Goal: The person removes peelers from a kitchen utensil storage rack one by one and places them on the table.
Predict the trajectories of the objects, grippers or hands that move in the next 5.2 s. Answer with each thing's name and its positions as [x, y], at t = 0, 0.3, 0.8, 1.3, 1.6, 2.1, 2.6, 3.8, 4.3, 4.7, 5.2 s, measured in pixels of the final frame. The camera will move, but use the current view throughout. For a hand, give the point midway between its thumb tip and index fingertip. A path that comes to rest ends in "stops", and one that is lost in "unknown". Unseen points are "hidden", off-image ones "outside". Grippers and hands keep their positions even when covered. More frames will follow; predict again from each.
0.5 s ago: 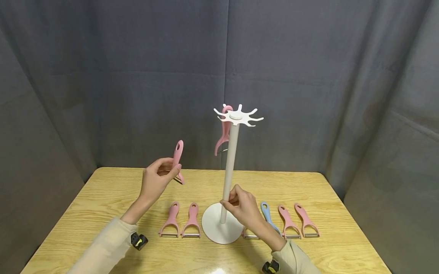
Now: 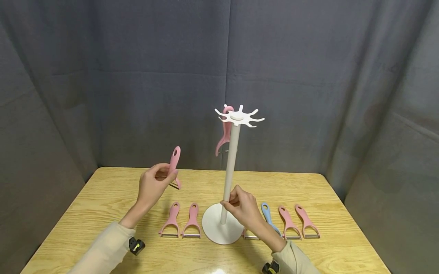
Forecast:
pink peeler: [173, 167] [170, 171] [166, 176] [164, 183] [161, 188] [160, 196] [157, 205] [155, 217] [155, 217] [155, 216] [156, 220]
left hand: [179, 169] [176, 172] [172, 176] [170, 181] [167, 185] [166, 194] [164, 202] [160, 213] [159, 213] stops

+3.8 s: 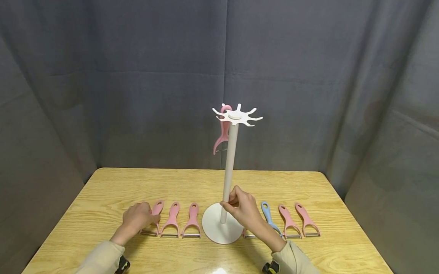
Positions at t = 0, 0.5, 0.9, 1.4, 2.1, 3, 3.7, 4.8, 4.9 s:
left hand: [159, 214] [158, 214] [158, 214] [158, 210] [163, 195] [172, 186] [179, 183] [188, 174] [188, 173]

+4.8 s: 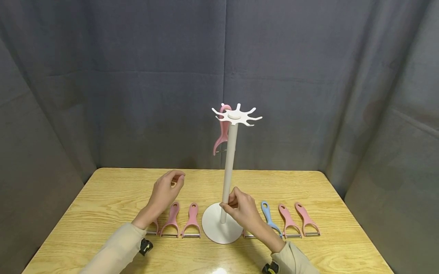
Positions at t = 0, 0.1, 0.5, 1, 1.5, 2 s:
left hand: [187, 174] [188, 173] [192, 170] [201, 163] [206, 152] [211, 137]

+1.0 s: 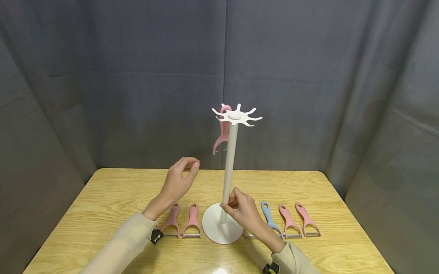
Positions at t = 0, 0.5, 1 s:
left hand: [201, 163] [206, 152] [212, 137]

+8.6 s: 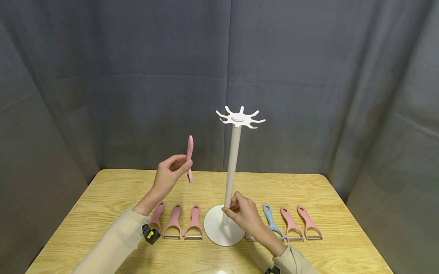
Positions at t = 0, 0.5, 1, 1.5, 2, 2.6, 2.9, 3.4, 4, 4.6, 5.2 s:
pink peeler: [189, 158] [183, 163] [178, 166] [172, 171] [165, 177] [158, 180] [155, 184] [147, 193] [141, 201] [138, 211] [137, 214]
left hand: [193, 161] [187, 164] [182, 166] [177, 171] [170, 175] [164, 179] [161, 181] [153, 190] [147, 199] [144, 208] [143, 212]

